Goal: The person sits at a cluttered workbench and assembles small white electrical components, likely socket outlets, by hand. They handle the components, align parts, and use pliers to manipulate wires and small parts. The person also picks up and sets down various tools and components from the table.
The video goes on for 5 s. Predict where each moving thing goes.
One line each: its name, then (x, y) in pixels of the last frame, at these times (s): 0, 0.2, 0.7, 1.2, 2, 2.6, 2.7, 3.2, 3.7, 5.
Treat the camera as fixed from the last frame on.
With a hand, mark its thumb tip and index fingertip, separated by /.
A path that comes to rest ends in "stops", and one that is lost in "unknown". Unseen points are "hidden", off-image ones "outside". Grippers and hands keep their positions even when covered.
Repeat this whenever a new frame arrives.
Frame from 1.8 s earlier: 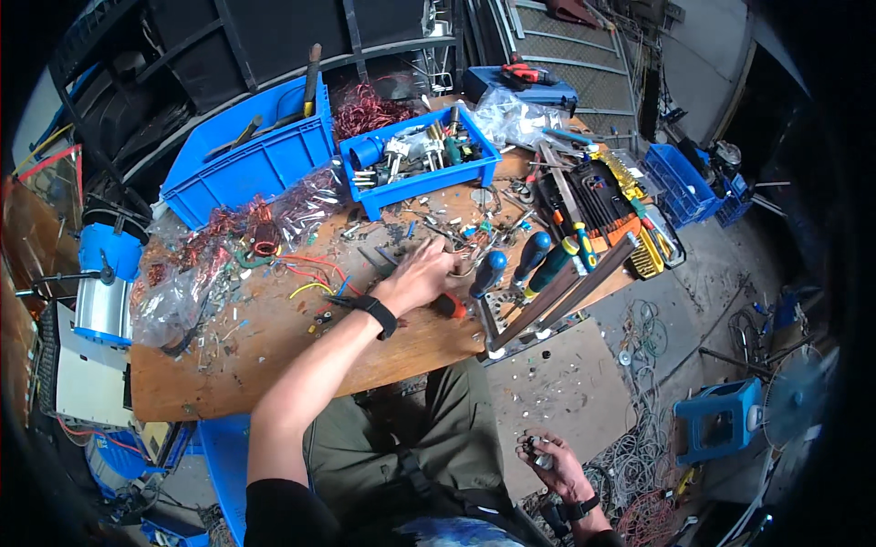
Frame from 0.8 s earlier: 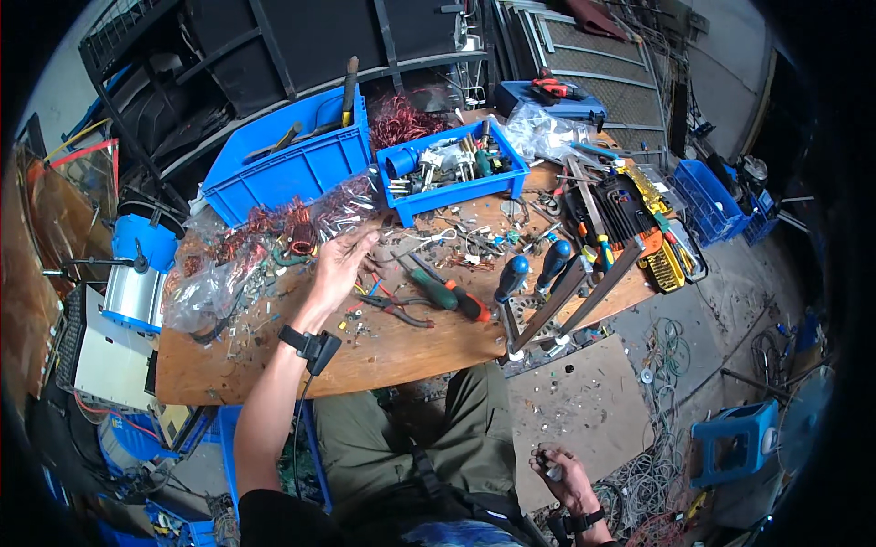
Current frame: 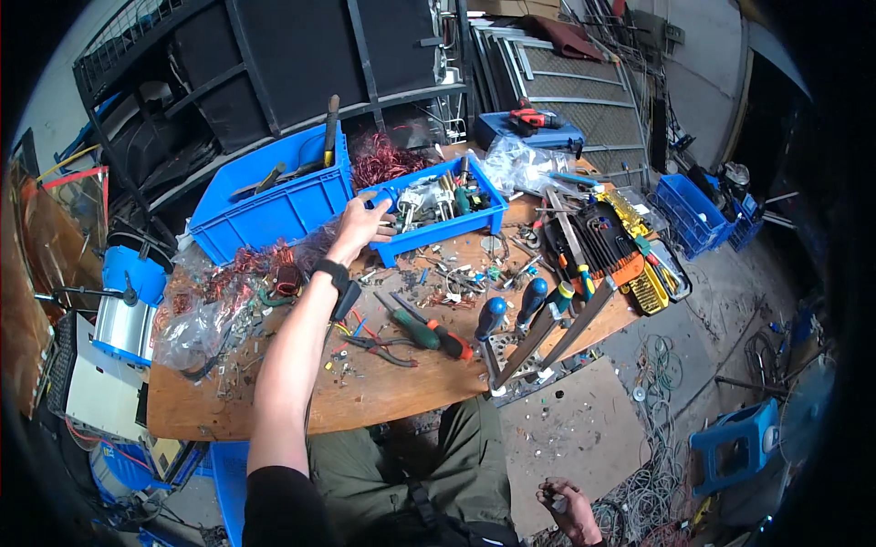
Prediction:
bunch of small white electrical components: (554, 499) (559, 499) (549, 483) (591, 507) (577, 493) (543, 463) (518, 441) (457, 393) (458, 387) (412, 395)
small white connector with grey wire: hidden hidden hidden hidden (400, 285) (422, 323) (427, 339) (410, 384) (345, 369) (234, 398)
small twisted copper wire bundle: hidden hidden hidden hidden hidden (439, 313) (440, 333) (421, 384) (411, 377) (370, 378)
left hand: (387, 201)/(377, 195) (382, 257)/(377, 242) (348, 380)/(343, 367) (450, 300)/(448, 285) (407, 284)/(407, 277) (417, 326)/(413, 316) (417, 352)/(416, 339) (396, 400)/(399, 388) (332, 375)/(333, 363) (238, 406)/(236, 399)
right hand: (558, 486)/(553, 483) (563, 486)/(558, 485) (554, 469)/(543, 468) (596, 492)/(587, 489) (582, 479)/(574, 476) (527, 462)/(526, 460) (496, 440)/(496, 440) (434, 380)/(433, 392) (447, 369)/(448, 378) (403, 367)/(403, 374)

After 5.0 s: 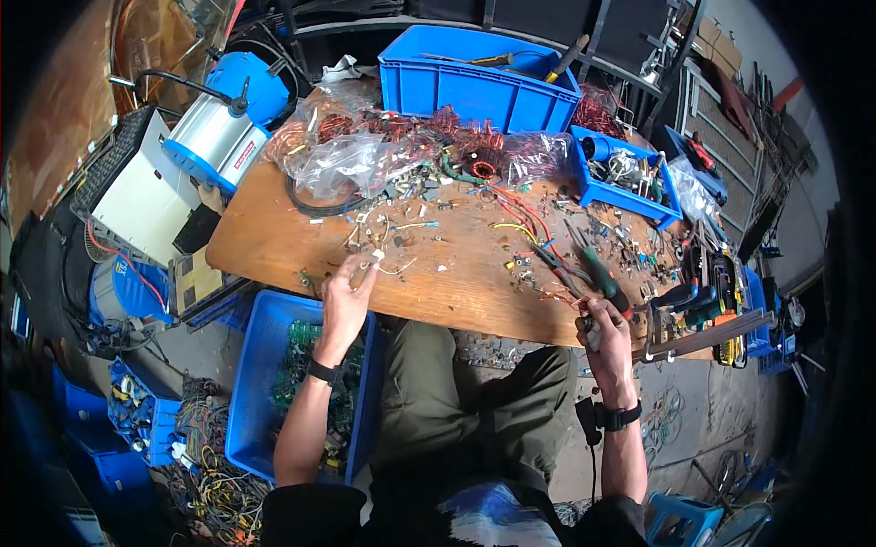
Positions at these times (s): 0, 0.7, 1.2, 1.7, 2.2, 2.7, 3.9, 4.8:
bunch of small white electrical components: (590, 330) (597, 371) (590, 439) (593, 456) (590, 451) (602, 445) (576, 418) (572, 428)
small white connector with grey wire: (378, 256) (425, 163) (641, 82) (636, 131) hidden hidden hidden hidden
small twisted copper wire bundle: (554, 297) (561, 353) (565, 422) (573, 433) (571, 428) (584, 417) (556, 394) hidden
left hand: (373, 266)/(371, 257) (424, 186)/(423, 174) (637, 97)/(635, 85) (632, 139)/(633, 129) (599, 159)/(601, 147) (621, 179)/(624, 166) (531, 400)/(548, 386) (339, 178)/(330, 163)
right hand: (595, 300)/(590, 307) (596, 357)/(588, 362) (590, 430)/(583, 434) (593, 443)/(587, 444) (592, 438)/(585, 440) (607, 431)/(594, 431) (573, 399)/(567, 405) (579, 409)/(571, 408)

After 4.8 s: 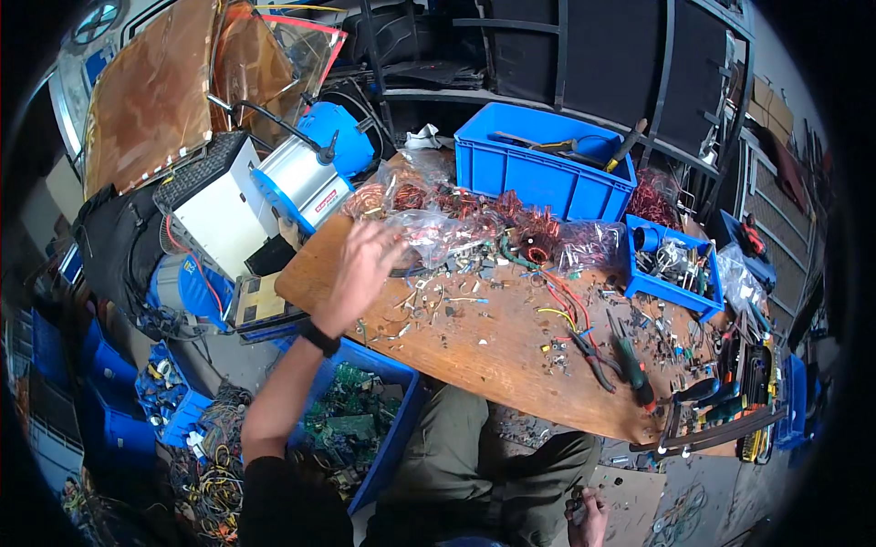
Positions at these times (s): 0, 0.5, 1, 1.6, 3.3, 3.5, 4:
bunch of small white electrical components: (576, 510) (572, 515) (571, 517) (572, 523) (599, 519) (606, 511) (620, 522)
left hand: (409, 248)/(404, 233) (390, 223)/(373, 219) (392, 235)/(384, 226) (404, 236)/(396, 225) (369, 201)/(356, 179) (392, 318)/(386, 294) (442, 416)/(441, 406)
right hand: (588, 493)/(581, 491) (584, 502)/(577, 500) (584, 504)/(573, 502) (584, 508)/(576, 506) (618, 509)/(606, 498) (632, 500)/(613, 479) (645, 515)/(632, 489)

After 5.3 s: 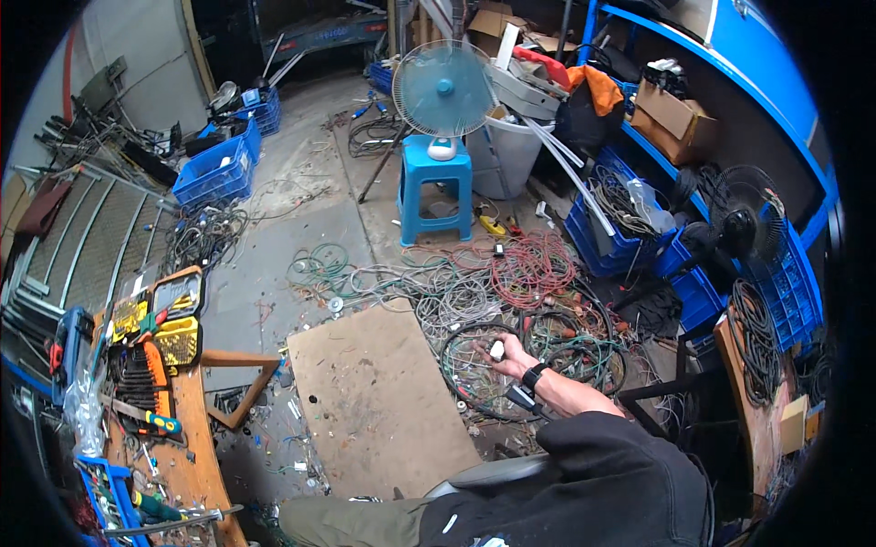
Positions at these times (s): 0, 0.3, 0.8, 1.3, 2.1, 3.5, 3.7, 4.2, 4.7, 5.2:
bunch of small white electrical components: (495, 350) (516, 355) (549, 344) (535, 312) hidden hidden hidden hidden hidden hidden
left hand: outside outside (329, 536)/(324, 526) outside/(335, 546) outside outside outside outside outside unknown
right hand: (495, 337)/(485, 337) (518, 341)/(504, 342) (552, 327)/(543, 330) (541, 295)/(533, 296) (511, 350)/(506, 352) (481, 351)/(477, 356) (471, 361)/(466, 365) (392, 417)/(385, 411) outside unknown

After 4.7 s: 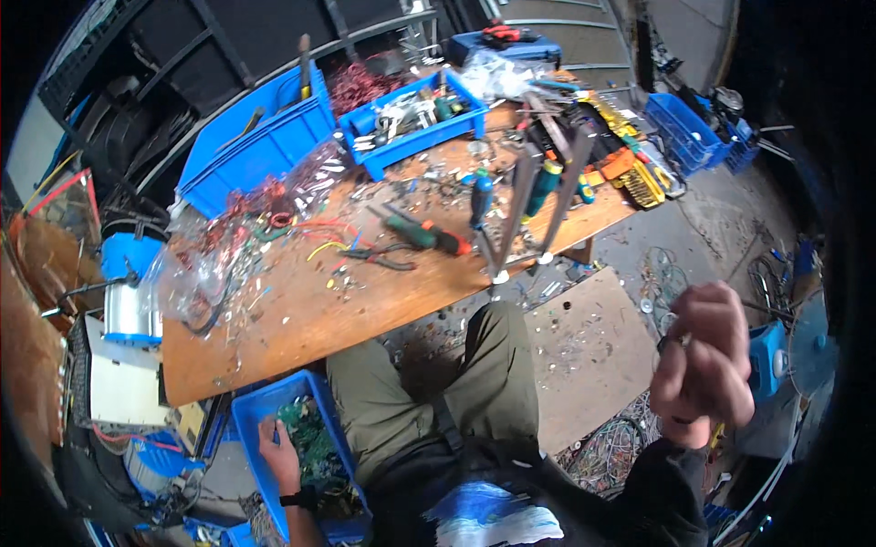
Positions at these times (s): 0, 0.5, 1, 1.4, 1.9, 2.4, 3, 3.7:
left hand: (274, 427)/(273, 423) (242, 378)/(234, 372) (258, 329)/(251, 324) (263, 335)/(259, 332) (267, 335)/(262, 332) (266, 335)/(260, 332) (265, 333)/(259, 330) (323, 215)/(316, 209)
right hand: (658, 350)/(670, 332) (497, 498)/(508, 408) (405, 299)/(397, 281) (408, 286)/(412, 273) (405, 291)/(411, 279) (399, 295)/(411, 286) stops

